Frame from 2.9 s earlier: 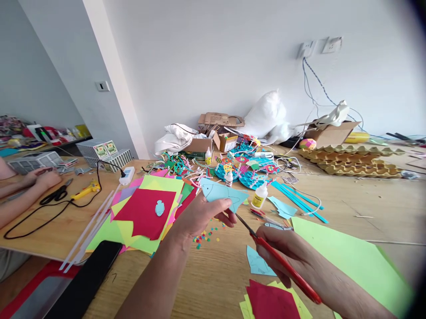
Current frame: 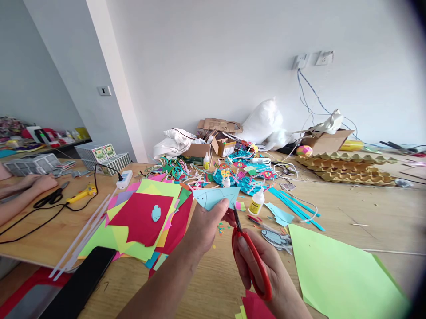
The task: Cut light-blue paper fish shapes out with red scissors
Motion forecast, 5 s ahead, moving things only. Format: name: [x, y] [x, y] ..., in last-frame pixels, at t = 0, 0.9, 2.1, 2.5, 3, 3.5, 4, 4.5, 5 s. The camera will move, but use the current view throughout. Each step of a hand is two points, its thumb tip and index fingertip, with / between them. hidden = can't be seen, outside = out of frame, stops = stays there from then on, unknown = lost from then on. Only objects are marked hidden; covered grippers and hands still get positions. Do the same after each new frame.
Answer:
red-handled scissors: [246, 247] [251, 253] [251, 253] [255, 251] [254, 254] [248, 248] [241, 239] stops
light-blue paper fish piece: [218, 196] [220, 198] [223, 203] [230, 208] [227, 218] [220, 224] [219, 219] stops
left hand: [229, 200]/[231, 207] [231, 204]/[233, 211] [224, 197]/[219, 195] [230, 203]/[227, 199] [234, 221]/[230, 229] [229, 210]/[221, 220] [227, 204]/[224, 214] stops
right hand: [235, 233]/[238, 259] [235, 240]/[242, 264] [235, 240]/[243, 264] [245, 234]/[246, 261] [242, 239]/[245, 263] [236, 234]/[240, 256] [232, 226]/[233, 248] stops

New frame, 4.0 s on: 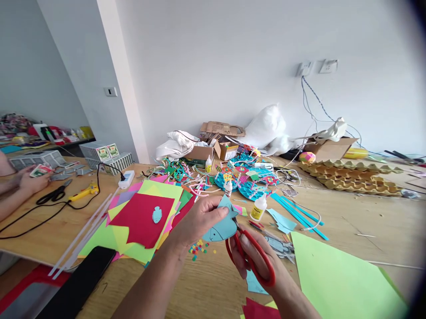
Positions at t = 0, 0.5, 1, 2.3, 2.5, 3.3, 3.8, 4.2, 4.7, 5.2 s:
red-handled scissors: [245, 245] [245, 248] [246, 249] [246, 249] [247, 249] [246, 249] [247, 248] [247, 247] [246, 247] [293, 237]
light-blue paper fish piece: [223, 224] [222, 225] [224, 225] [223, 226] [224, 226] [224, 227] [223, 229] [222, 231] [220, 232] [228, 232]
left hand: [231, 209]/[228, 219] [230, 210]/[225, 218] [231, 210]/[226, 219] [230, 209]/[224, 220] [231, 209]/[224, 220] [230, 208]/[222, 221] [230, 212]/[224, 223] [232, 214]/[223, 225] [233, 217]/[223, 227] [237, 228]/[226, 233]
right hand: [236, 231]/[236, 254] [235, 233]/[238, 256] [234, 233]/[236, 254] [234, 233]/[238, 256] [235, 234]/[237, 258] [234, 234]/[236, 256] [233, 233]/[235, 254] [233, 233]/[234, 251] [233, 233]/[233, 252] [266, 234]/[271, 225]

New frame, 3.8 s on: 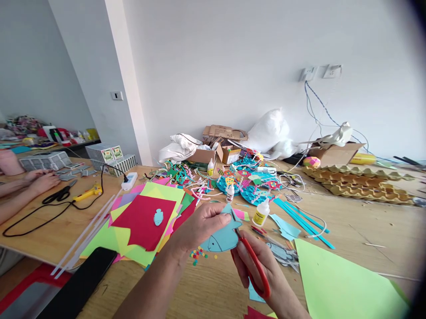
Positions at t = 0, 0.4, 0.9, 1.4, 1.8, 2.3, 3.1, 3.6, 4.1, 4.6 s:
red-handled scissors: [248, 253] [248, 252] [247, 253] [295, 243] [294, 219] [275, 221] [251, 262] [246, 255] [248, 254] [250, 254]
light-blue paper fish piece: [224, 233] [223, 235] [221, 236] [229, 236] [241, 220] [231, 204] [220, 198] [222, 202] [225, 208] [227, 209]
left hand: [232, 216]/[225, 227] [233, 218]/[224, 229] [234, 221]/[224, 231] [238, 233]/[227, 238] [228, 205]/[221, 190] [241, 212]/[234, 225] [230, 205]/[230, 213] [233, 210]/[233, 221] [235, 213]/[229, 218] [240, 214]/[239, 222]
right hand: [234, 238]/[236, 259] [234, 237]/[234, 256] [234, 237]/[234, 257] [267, 239]/[273, 230] [263, 216]/[275, 213] [254, 212]/[264, 215] [236, 245]/[239, 270] [237, 238]/[237, 263] [241, 236]/[233, 251] [244, 237]/[235, 250]

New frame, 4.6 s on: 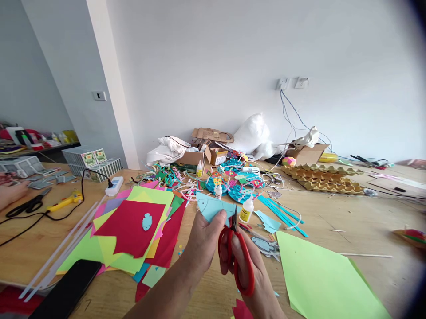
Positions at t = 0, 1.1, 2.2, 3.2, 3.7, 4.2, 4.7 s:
red-handled scissors: [235, 247] [239, 247] [241, 257] [243, 253] [242, 256] [242, 261] [239, 259]
right hand: [230, 232]/[222, 245] [230, 234]/[228, 253] [231, 243]/[231, 266] [234, 240]/[231, 260] [232, 242]/[233, 263] [230, 248]/[233, 271] [226, 244]/[229, 267]

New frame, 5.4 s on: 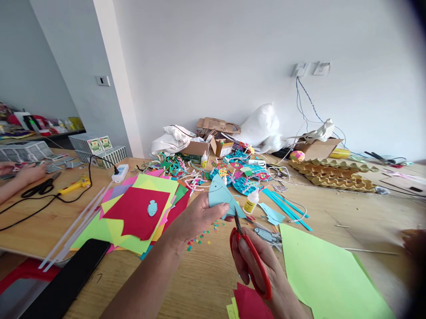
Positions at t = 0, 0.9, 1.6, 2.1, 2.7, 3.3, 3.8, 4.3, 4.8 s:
left hand: [230, 205]/[229, 215] [229, 201]/[230, 210] [227, 204]/[229, 211] [227, 203]/[236, 211] [228, 204]/[239, 209] [226, 201]/[229, 207] [227, 203]/[227, 212] [226, 200]/[220, 208] [228, 200]/[222, 204]
right hand: [236, 235]/[236, 256] [235, 236]/[239, 259] [232, 235]/[237, 257] [233, 236]/[237, 259] [234, 235]/[237, 258] [232, 236]/[235, 257] [229, 236]/[236, 258] [227, 239]/[239, 260] [232, 237]/[233, 260]

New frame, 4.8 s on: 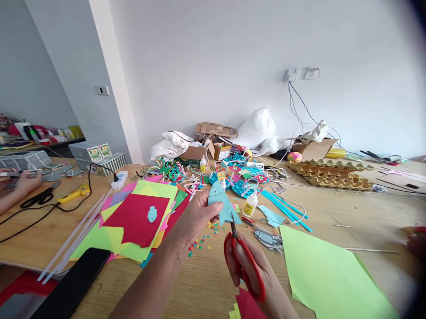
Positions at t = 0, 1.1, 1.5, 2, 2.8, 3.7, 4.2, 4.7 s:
red-handled scissors: [240, 253] [247, 250] [247, 252] [248, 252] [249, 253] stops
light-blue paper fish piece: [222, 203] [232, 212] [233, 213] [234, 214] [237, 215] stops
left hand: [225, 203]/[220, 208] [237, 213]/[230, 216] [240, 214]/[234, 218] [242, 217]/[234, 222] [247, 216]/[238, 224] [248, 220]/[240, 226] [248, 220]/[238, 225] [247, 218]/[239, 229]
right hand: [230, 240]/[232, 263] [240, 237]/[235, 258] [239, 237]/[237, 259] [240, 237]/[237, 255] [242, 240]/[238, 259] stops

